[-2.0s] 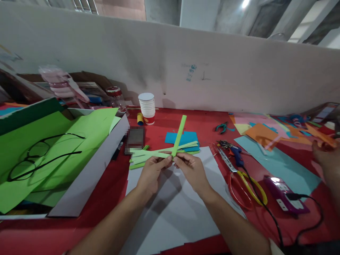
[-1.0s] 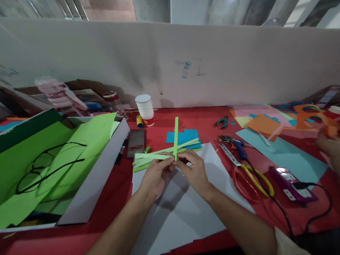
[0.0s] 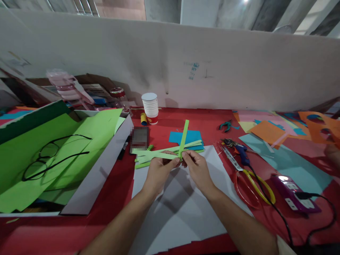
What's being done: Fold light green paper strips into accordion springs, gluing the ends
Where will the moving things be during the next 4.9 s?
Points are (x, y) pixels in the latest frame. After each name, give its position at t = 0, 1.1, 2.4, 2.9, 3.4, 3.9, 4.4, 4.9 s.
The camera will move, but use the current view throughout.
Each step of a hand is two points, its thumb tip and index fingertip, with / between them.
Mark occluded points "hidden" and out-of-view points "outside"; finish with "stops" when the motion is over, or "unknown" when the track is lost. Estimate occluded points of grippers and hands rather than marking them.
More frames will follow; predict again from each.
joined pair of light green paper strips: (179, 154) (180, 152) (176, 150) (172, 151) (177, 152) (178, 153) (175, 152) (180, 152)
left hand: (181, 159)/(180, 158) (181, 158)/(176, 156) (178, 155)/(176, 153) (172, 154)/(170, 153) (178, 156)/(172, 155) (179, 156)/(178, 155) (176, 155)/(174, 155) (179, 157)/(179, 157)
right hand: (184, 153)/(181, 159) (182, 155)/(180, 156) (181, 155)/(179, 156) (193, 147)/(191, 151) (179, 157)/(177, 157) (180, 157)/(176, 154) (177, 158)/(176, 152) (181, 155)/(177, 156)

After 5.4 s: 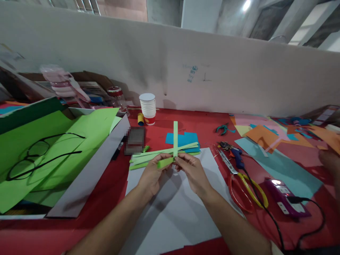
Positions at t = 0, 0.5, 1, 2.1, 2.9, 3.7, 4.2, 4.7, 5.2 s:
left hand: (174, 161)/(170, 158) (174, 158)/(171, 156) (172, 156)/(168, 154) (176, 161)/(176, 155) (171, 156)/(168, 155) (173, 159)/(169, 157) (173, 158)/(171, 159) (171, 156)/(166, 157) (172, 158)/(170, 158)
right hand: (176, 157)/(172, 157) (175, 159)/(171, 158) (175, 158)/(172, 154) (175, 160)/(175, 155) (176, 158)/(175, 157) (175, 158)/(173, 163) (177, 157)/(176, 161) (172, 163)/(174, 155) (174, 162)/(170, 159)

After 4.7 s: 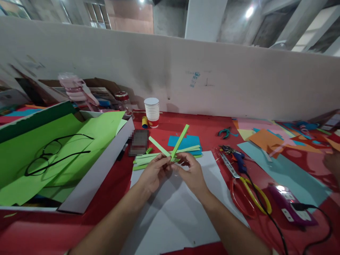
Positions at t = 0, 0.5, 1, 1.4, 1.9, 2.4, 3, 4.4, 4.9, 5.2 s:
left hand: (173, 157)/(168, 158) (174, 160)/(171, 160) (174, 160)/(171, 161) (173, 159)/(171, 160) (173, 159)/(171, 161) (175, 160)/(172, 160) (173, 160)/(174, 159) (175, 161)/(174, 158) (173, 160)/(170, 160) (175, 161)/(175, 161)
right hand: (173, 165)/(176, 156) (176, 163)/(172, 161) (174, 164)/(171, 162) (173, 164)/(173, 159) (174, 161)/(173, 158) (176, 160)/(175, 161) (177, 157)/(175, 158) (178, 158)/(177, 164) (174, 161)/(173, 159) (176, 160)/(175, 162)

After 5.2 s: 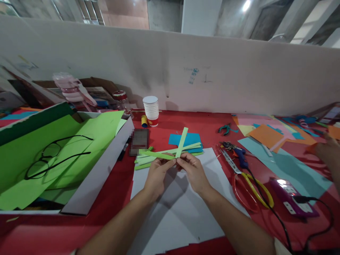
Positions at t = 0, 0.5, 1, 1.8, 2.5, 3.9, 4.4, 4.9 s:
right hand: (178, 159)/(177, 161) (178, 157)/(176, 158) (177, 158)/(174, 156) (179, 158)/(176, 158) (176, 158)/(174, 155) (178, 158)/(176, 156) (185, 153)/(183, 159) (178, 158)/(175, 158)

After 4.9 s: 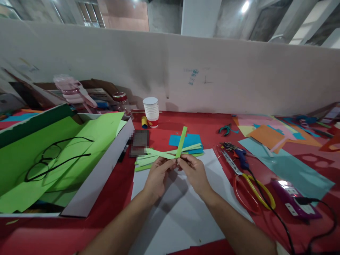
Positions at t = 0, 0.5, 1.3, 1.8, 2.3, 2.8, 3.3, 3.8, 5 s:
right hand: (178, 160)/(175, 159) (178, 159)/(176, 161) (176, 163)/(174, 161) (176, 162)/(172, 160) (178, 160)/(177, 160) (179, 160)/(179, 162) (179, 159)/(180, 162) (185, 154)/(183, 160) (177, 161)/(176, 160)

